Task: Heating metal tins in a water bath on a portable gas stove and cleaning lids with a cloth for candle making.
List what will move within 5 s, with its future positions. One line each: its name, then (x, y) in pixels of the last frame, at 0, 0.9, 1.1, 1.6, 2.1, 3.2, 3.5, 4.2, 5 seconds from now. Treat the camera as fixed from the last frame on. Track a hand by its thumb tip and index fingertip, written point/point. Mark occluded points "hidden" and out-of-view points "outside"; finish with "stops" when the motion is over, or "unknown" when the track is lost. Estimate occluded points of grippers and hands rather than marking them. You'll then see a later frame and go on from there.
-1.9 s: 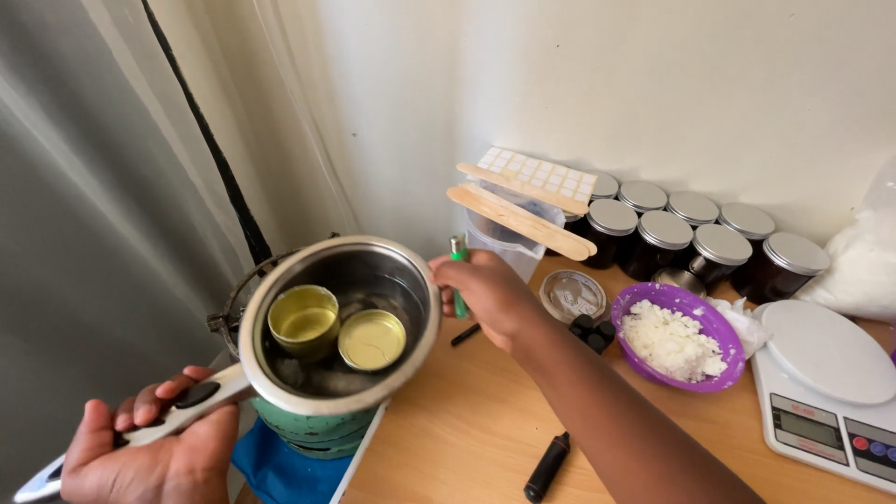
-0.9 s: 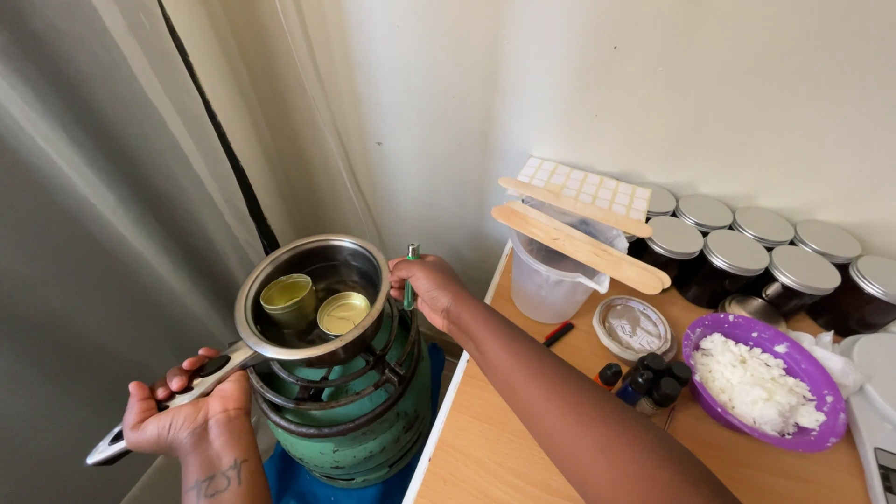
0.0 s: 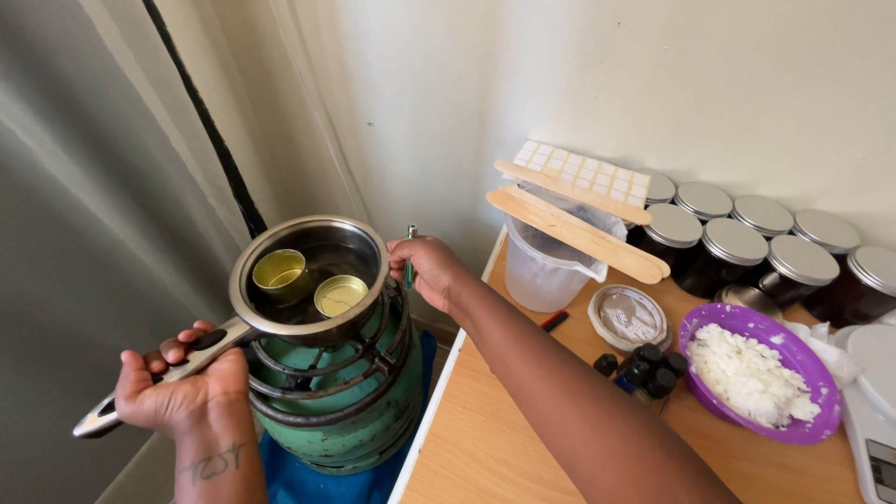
green lighter: (409, 260) (433, 282) (423, 281) (406, 264) (406, 270) (416, 278) (440, 291) (606, 417) (616, 413)
left hand: (134, 360)/(155, 378) (133, 363)/(148, 380) (130, 347)/(142, 367) (121, 345)/(136, 365) (125, 335)/(140, 360) (198, 332)/(184, 347) (213, 357)/(213, 351) (541, 351)/(547, 348) (542, 399)/(537, 392)
right hand: (391, 258)/(398, 258) (402, 270)/(406, 268) (391, 271)/(390, 261) (374, 266)/(389, 267) (375, 269)/(390, 269) (386, 275)/(389, 269) (408, 280)/(408, 276) (546, 418)/(529, 369) outside

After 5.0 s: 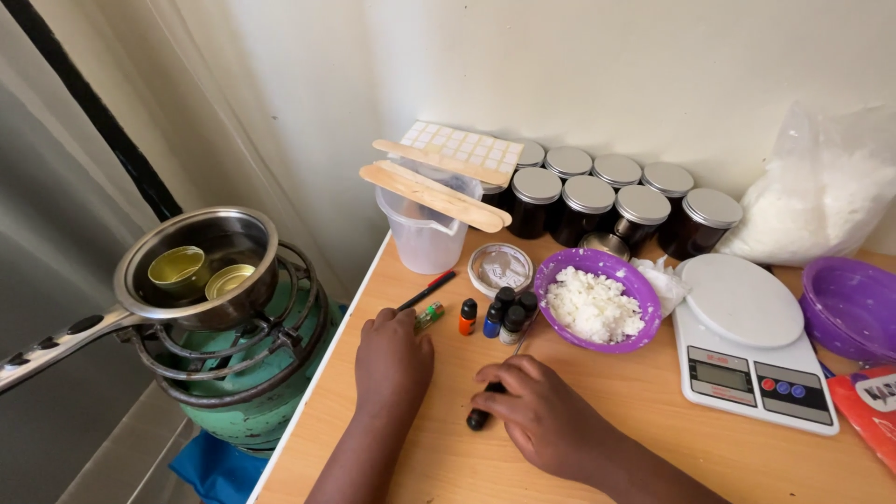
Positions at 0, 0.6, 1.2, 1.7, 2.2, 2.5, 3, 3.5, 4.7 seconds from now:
green lighter: (424, 321) (440, 324) (450, 323) stops
black probe thermometer: (487, 403) (526, 379) stops
crumpled white tissue: (664, 281) (663, 270) (693, 281) (496, 356) (484, 351) (485, 354) (491, 357) (559, 419) (473, 342)
purple bowl of wax flakes: (596, 300) (596, 300) (596, 300) (596, 300) (650, 268) (762, 269) (772, 271) stops
left hand: (417, 338)/(416, 334) (461, 343)/(436, 311) (514, 368)/(461, 282) (498, 342)/(508, 345) (482, 335)/(490, 343) (485, 337)/(495, 341) (486, 333)/(498, 329) (541, 340)/(591, 373) (462, 304)/(484, 314)
right hand: (506, 410)/(471, 405) (675, 285)/(680, 272) (738, 252)/(739, 239) (653, 281)/(645, 287) (703, 279)/(702, 275) (812, 290)/(815, 290) (803, 275)/(822, 233) (545, 420)/(541, 373) (619, 349)/(613, 319)

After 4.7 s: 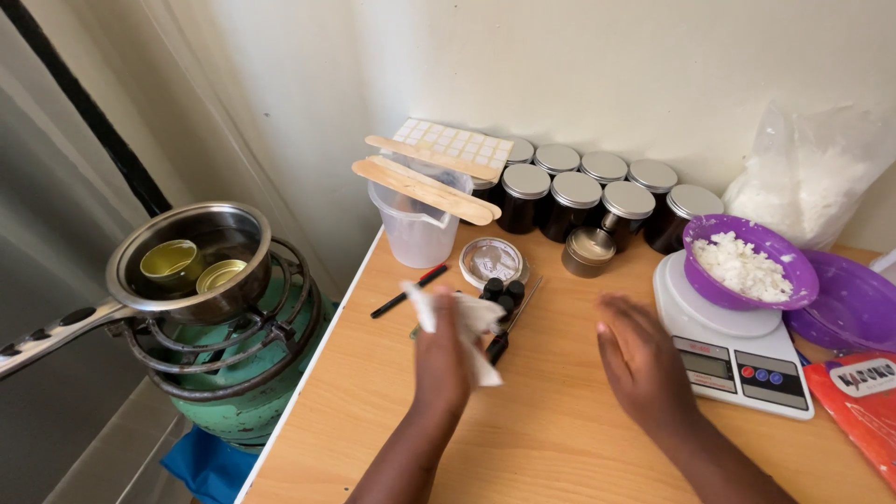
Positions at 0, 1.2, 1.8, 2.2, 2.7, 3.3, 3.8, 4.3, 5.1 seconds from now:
crumpled white tissue: (462, 329) (594, 375) (579, 376) (565, 393) (577, 369) (586, 366) (585, 362) (595, 374) (587, 421)
left hand: (451, 292)/(473, 303) (529, 365)/(555, 364) (562, 356)/(547, 365) (559, 348)/(563, 352) (564, 372)/(550, 338) (553, 368)/(538, 339) (551, 366)/(536, 337) (549, 344)/(543, 350) (545, 338)/(545, 330)
right hand: (603, 335)/(598, 306) (601, 363)/(596, 367) (641, 332)/(646, 325) (545, 380)/(546, 335) outside outside outside unknown

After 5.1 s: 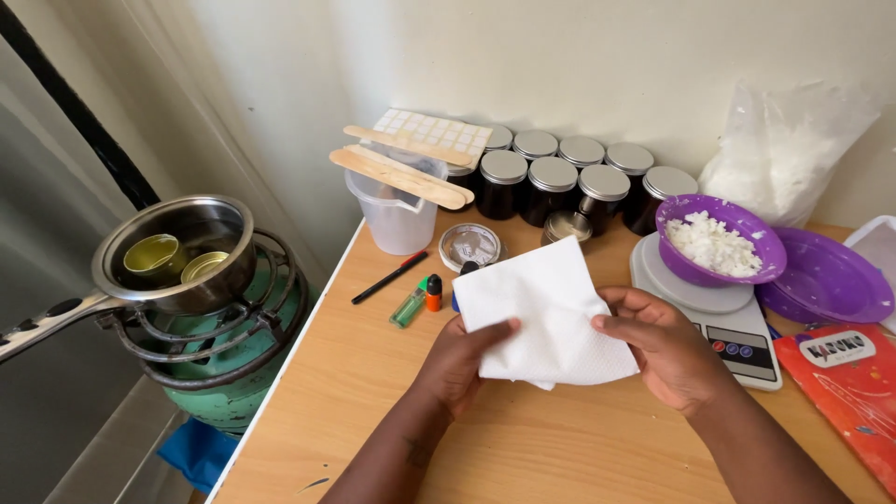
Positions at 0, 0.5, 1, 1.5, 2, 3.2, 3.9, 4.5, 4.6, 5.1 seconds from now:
black probe thermometer: hidden hidden hidden (475, 329) (475, 329) (485, 318) (477, 323) (469, 324) (473, 326) (484, 311)
crumpled white tissue: (539, 384) (523, 339) (561, 358) (582, 389) stops
smooth white paper napkin: (543, 316) (641, 286) (594, 290) stops
bunch of small dropper bottles: (444, 287) (444, 287) (444, 287) (468, 286) (460, 289) hidden (526, 231) stops
left hand: (512, 314)/(516, 308) (515, 334)/(509, 305) (510, 324)/(500, 321) (446, 313)/(436, 270) (439, 313)/(430, 279) (496, 328)/(494, 306) (462, 335)/(484, 313) (463, 338)/(465, 309) (473, 338)/(470, 309) (450, 290)/(438, 273)
right hand: (598, 320)/(591, 293) (665, 311)/(642, 302) (561, 342)/(548, 333) (514, 324)/(520, 309) (446, 294)/(459, 283) (496, 219)/(512, 217) (535, 252)/(553, 259) (522, 260)/(533, 262) (510, 282)/(511, 284) (499, 321)/(494, 307)

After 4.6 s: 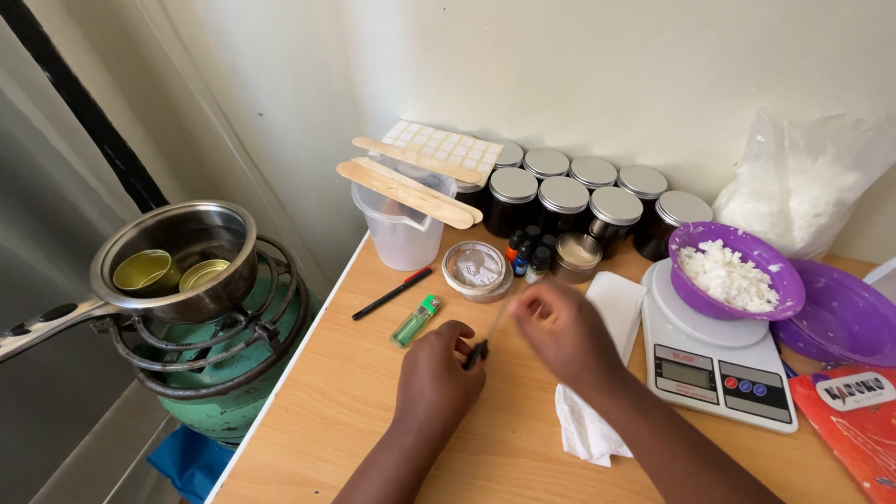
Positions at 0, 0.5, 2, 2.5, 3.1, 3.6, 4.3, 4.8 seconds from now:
steel saucepan with long handle: (174, 262) (174, 262) (168, 264) (163, 261) (159, 261) (159, 257) (148, 250) (150, 256)
deep gold tin: (144, 273) (144, 273) (144, 273) (144, 273) (144, 273) (144, 273) (141, 258) (133, 248)
shallow gold tin lid: (204, 276) (204, 276) (204, 276) (204, 276) (204, 276) (204, 276) (204, 276) (206, 258)
black probe thermometer: (476, 354) (488, 337) (477, 321) (503, 318) (419, 335) (252, 243) (197, 263) (204, 256)
left hand: (475, 368)/(473, 335) (453, 317)/(442, 298) (81, 307)/(74, 334) (64, 321)/(67, 329) (68, 323)/(64, 328) (70, 320)/(69, 328) (92, 343)/(76, 361) (85, 321)/(57, 345)
right hand: (516, 310)/(517, 312) (503, 349)/(498, 333) (452, 311)/(446, 305) (519, 329)/(492, 301) (439, 338)/(415, 298) (248, 246)/(256, 238) (196, 277)/(194, 259) (210, 271)/(206, 251)

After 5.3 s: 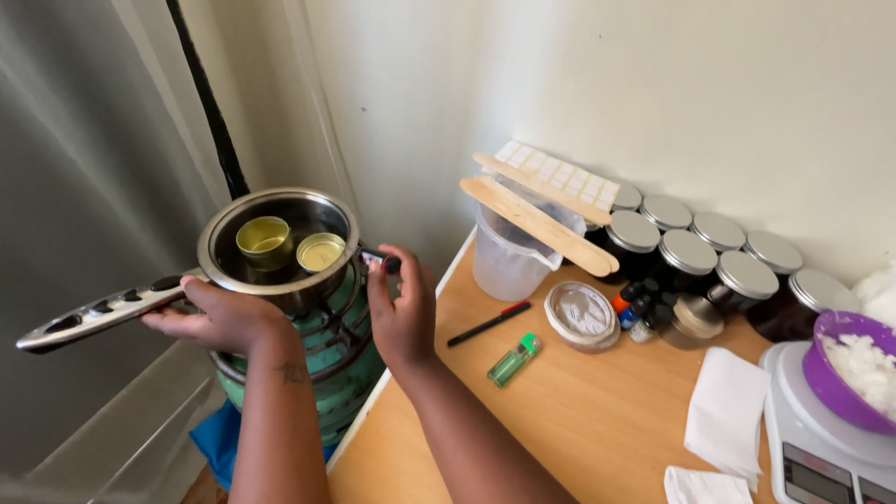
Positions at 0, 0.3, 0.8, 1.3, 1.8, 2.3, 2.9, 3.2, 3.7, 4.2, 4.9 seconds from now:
left hand: (187, 284)/(146, 317) (184, 283)/(146, 316) (181, 282)/(142, 315) (183, 283)/(146, 313) (187, 281)/(152, 308) (188, 280)/(154, 312) (187, 278)/(151, 307) (185, 280)/(152, 304) stops

